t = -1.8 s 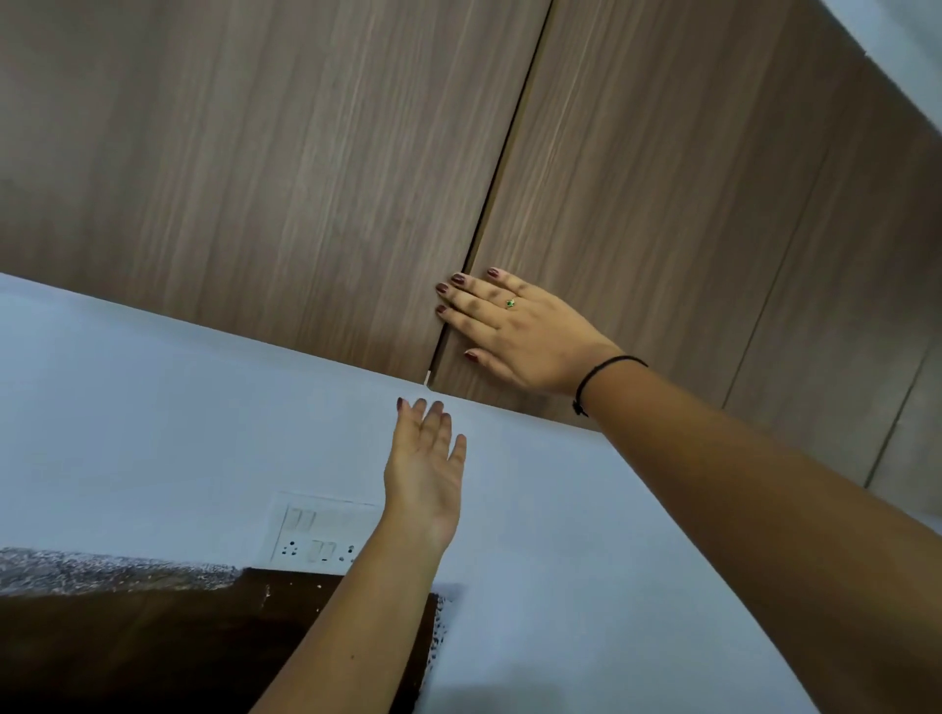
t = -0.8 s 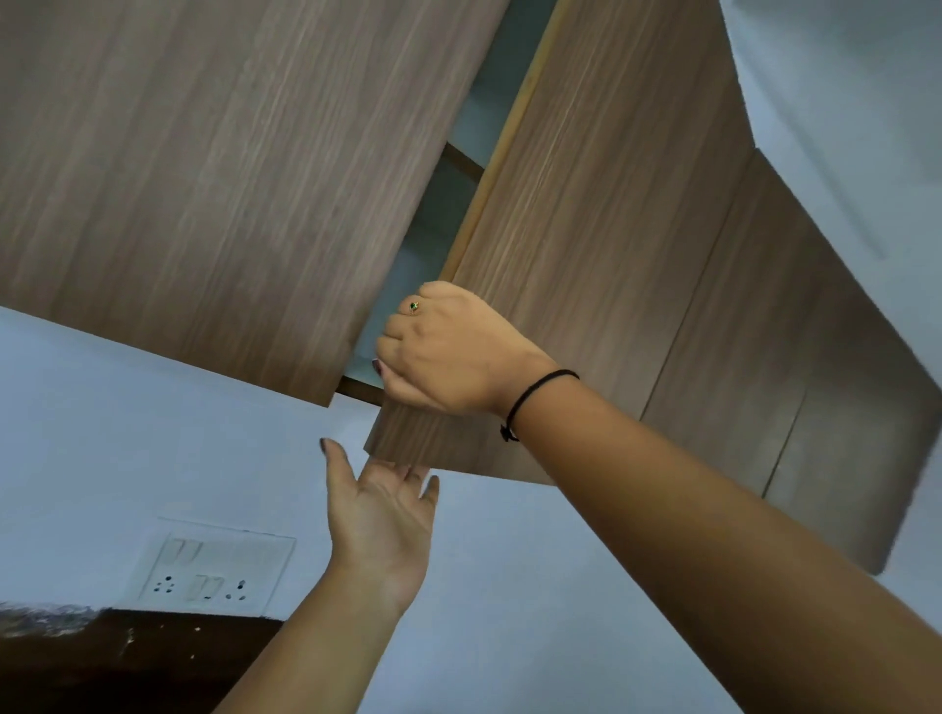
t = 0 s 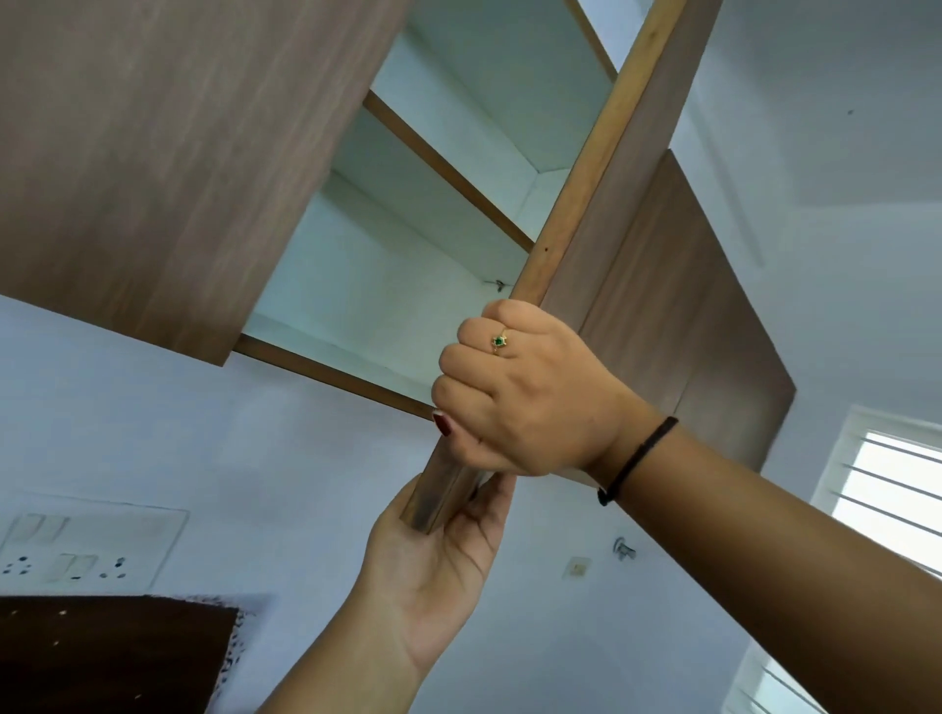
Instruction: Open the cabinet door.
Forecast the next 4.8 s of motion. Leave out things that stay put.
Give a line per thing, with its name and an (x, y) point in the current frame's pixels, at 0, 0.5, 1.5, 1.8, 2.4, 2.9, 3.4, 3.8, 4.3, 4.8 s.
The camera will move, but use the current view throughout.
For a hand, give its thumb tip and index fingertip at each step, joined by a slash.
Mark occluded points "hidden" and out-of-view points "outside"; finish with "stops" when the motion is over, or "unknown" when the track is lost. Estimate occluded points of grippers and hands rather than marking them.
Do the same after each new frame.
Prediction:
wooden cabinet door, right-hinged: (596, 206) (677, 285) (742, 343) (748, 356) (606, 336) (606, 336) (606, 336) (606, 336) hidden hidden
wooden cabinet door, left-hinged: (155, 162) (155, 162) (155, 162) (155, 162) (155, 162) (155, 162) (155, 162) outside outside hidden
left hand: (460, 463)/(499, 439) (573, 522)/(602, 511) (777, 600)/(752, 577) (779, 605)/(769, 589) (448, 569)/(440, 599) (277, 408)/(265, 404) (247, 332)/(279, 301) (269, 362)/(226, 323) (243, 370)/(163, 339) (99, 404)/outside
right hand: (440, 392)/(469, 386) (623, 500)/(623, 475) (918, 669)/(857, 581) (890, 661)/(846, 578) (542, 595)/(516, 602) (237, 499)/(200, 499) (202, 396)/(170, 363) (211, 382)/(173, 343) (87, 390)/(53, 336) outside

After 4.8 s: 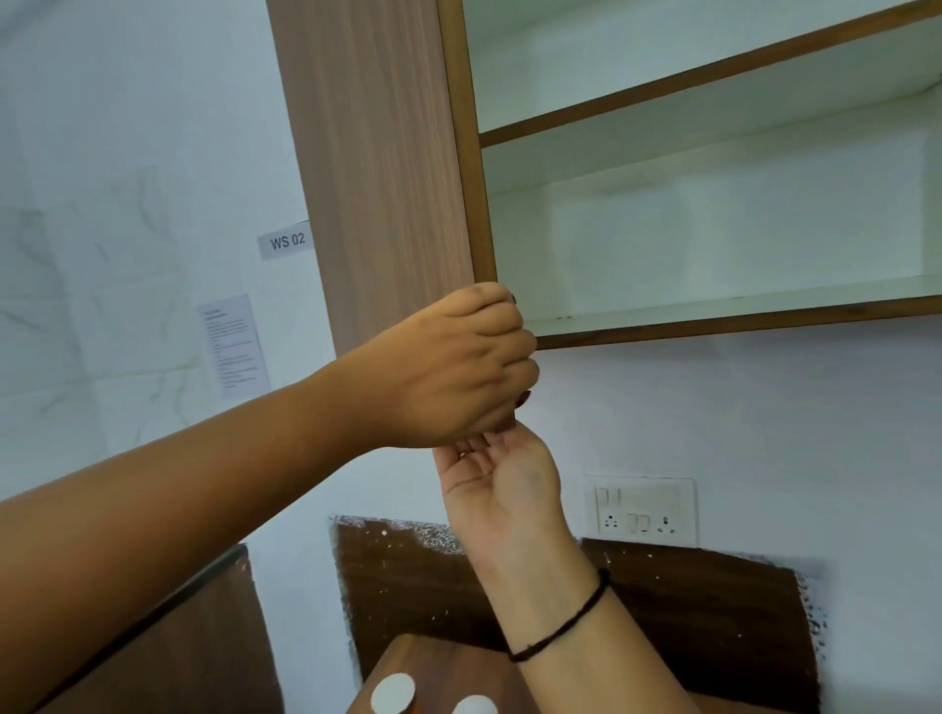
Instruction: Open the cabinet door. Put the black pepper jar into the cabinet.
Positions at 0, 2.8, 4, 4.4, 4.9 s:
wooden cabinet door, left-hinged: (390, 177) (41, 266) (48, 332) (48, 332) hidden
left hand: (531, 378)/(497, 367) outside/(3, 413) (80, 489)/(103, 454) (312, 599)/(334, 559) outside
right hand: (482, 405)/(463, 391) (51, 494)/(25, 473) (126, 540)/(112, 510) (372, 614)/(362, 556) outside/(531, 680)

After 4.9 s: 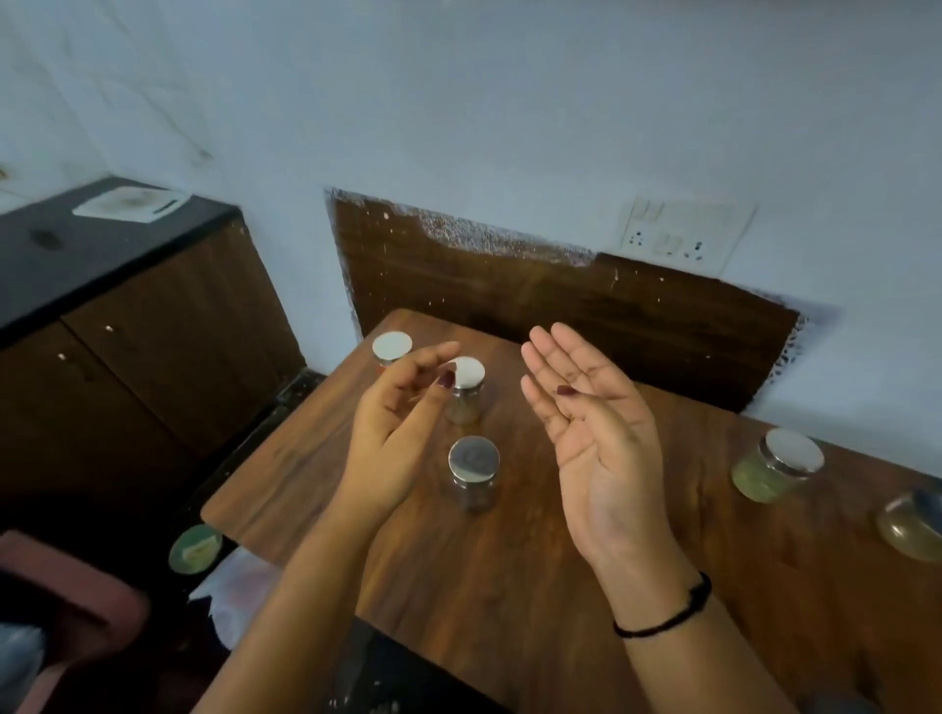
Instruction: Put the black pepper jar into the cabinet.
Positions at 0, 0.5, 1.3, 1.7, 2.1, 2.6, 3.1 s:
black pepper jar with steel lid: (474, 474) (474, 474) (474, 474) (480, 471) (496, 426) (513, 373) (542, 324)
left hand: (439, 378)/(458, 348) (456, 434)/(458, 412) (473, 464)/(470, 435) (476, 460)/(473, 431) (479, 409)/(482, 384) (493, 375)/(498, 327) (502, 322)/(518, 287)
right hand: (557, 387)/(557, 329) (496, 445)/(502, 402) (459, 482)/(489, 427) (463, 478)/(490, 427) (474, 437)/(504, 385) (513, 365)/(549, 317) (566, 269)/(579, 238)

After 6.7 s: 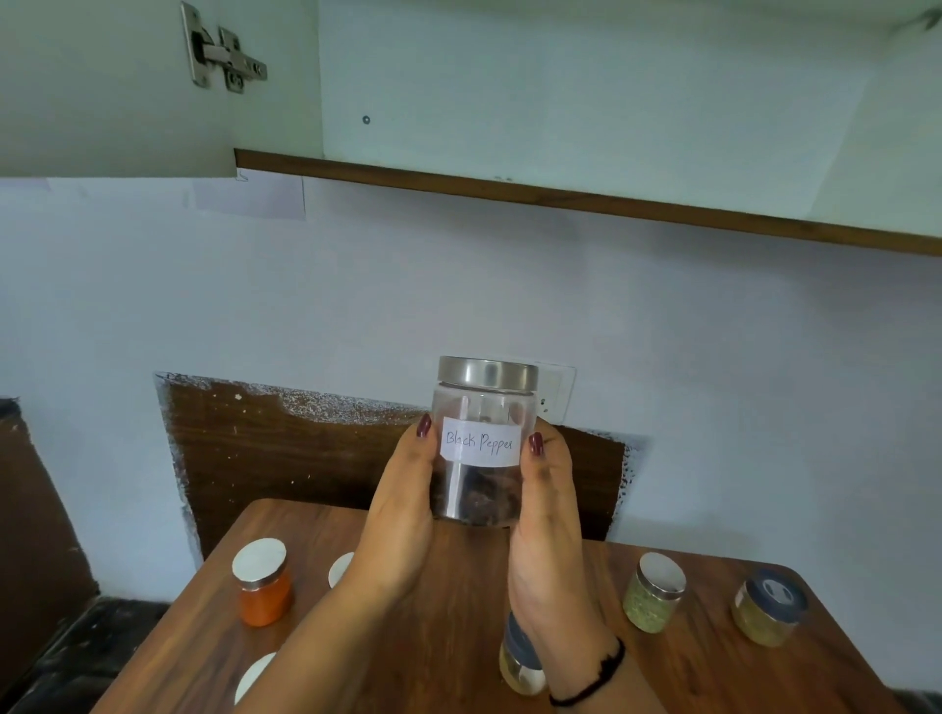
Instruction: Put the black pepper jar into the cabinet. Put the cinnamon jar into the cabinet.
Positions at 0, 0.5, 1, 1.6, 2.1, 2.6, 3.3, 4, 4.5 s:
black pepper jar with steel lid: (481, 442) (402, 280) (346, 129) (344, 96) (324, 102) (299, 102) stops
right hand: (518, 434)/(507, 404) (433, 292)/(416, 257) (361, 126)/(367, 117) (357, 82)/(380, 71) (332, 90)/(353, 91) (303, 89)/(326, 92) (330, 70)/(353, 75) (309, 522)/(303, 519) outside/(289, 629)

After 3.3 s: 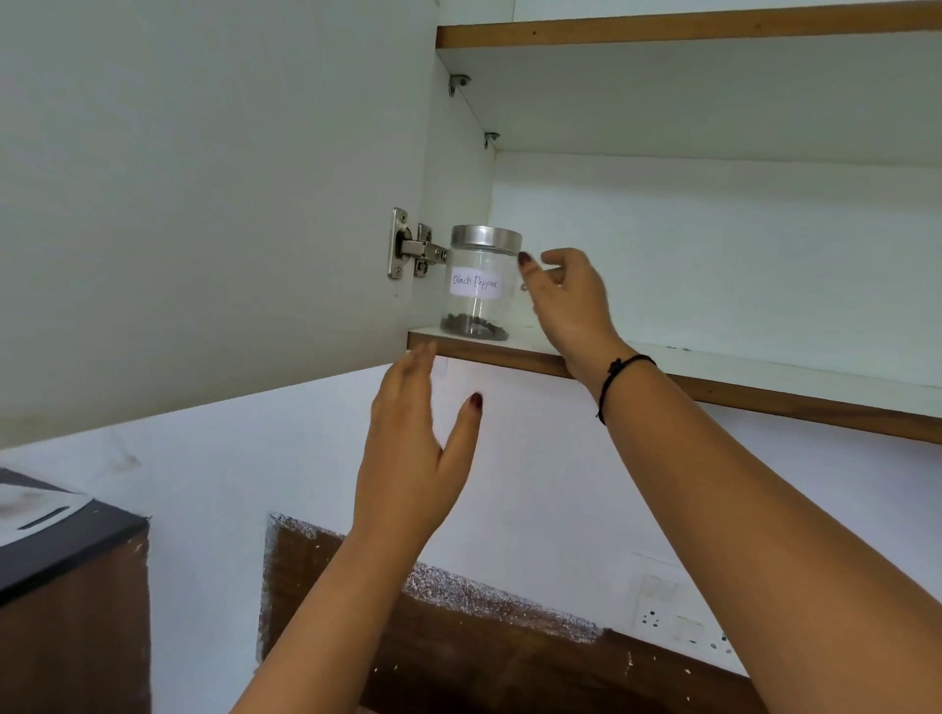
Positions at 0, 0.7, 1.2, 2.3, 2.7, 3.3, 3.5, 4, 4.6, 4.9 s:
left hand: (474, 394)/(436, 338) outside outside outside outside outside outside outside outside outside
right hand: (522, 253)/(539, 254) outside outside outside outside outside outside outside outside outside

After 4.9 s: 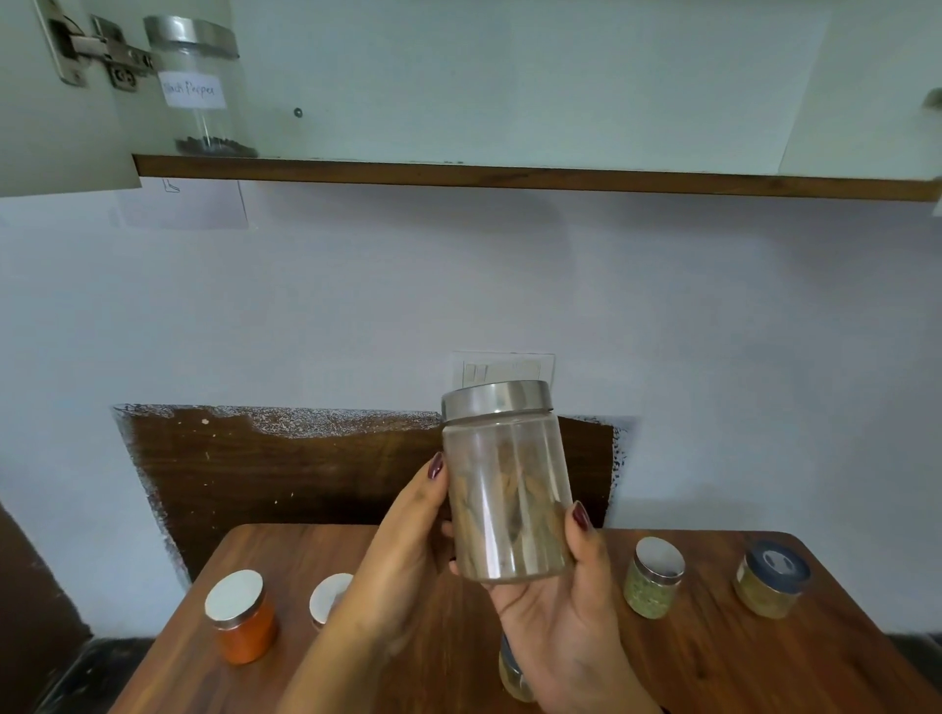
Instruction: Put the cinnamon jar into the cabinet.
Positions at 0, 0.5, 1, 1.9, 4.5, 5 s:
cinnamon jar with steel lid: (506, 481) (509, 477) (504, 482) (462, 465) hidden hidden
left hand: (461, 452)/(503, 455) (462, 473)/(455, 414) (449, 462)/(480, 446) (445, 429)/(490, 428) unknown
right hand: (549, 504)/(488, 462) (495, 542)/(526, 448) (537, 531)/(490, 471) (549, 539)/(511, 478) unknown

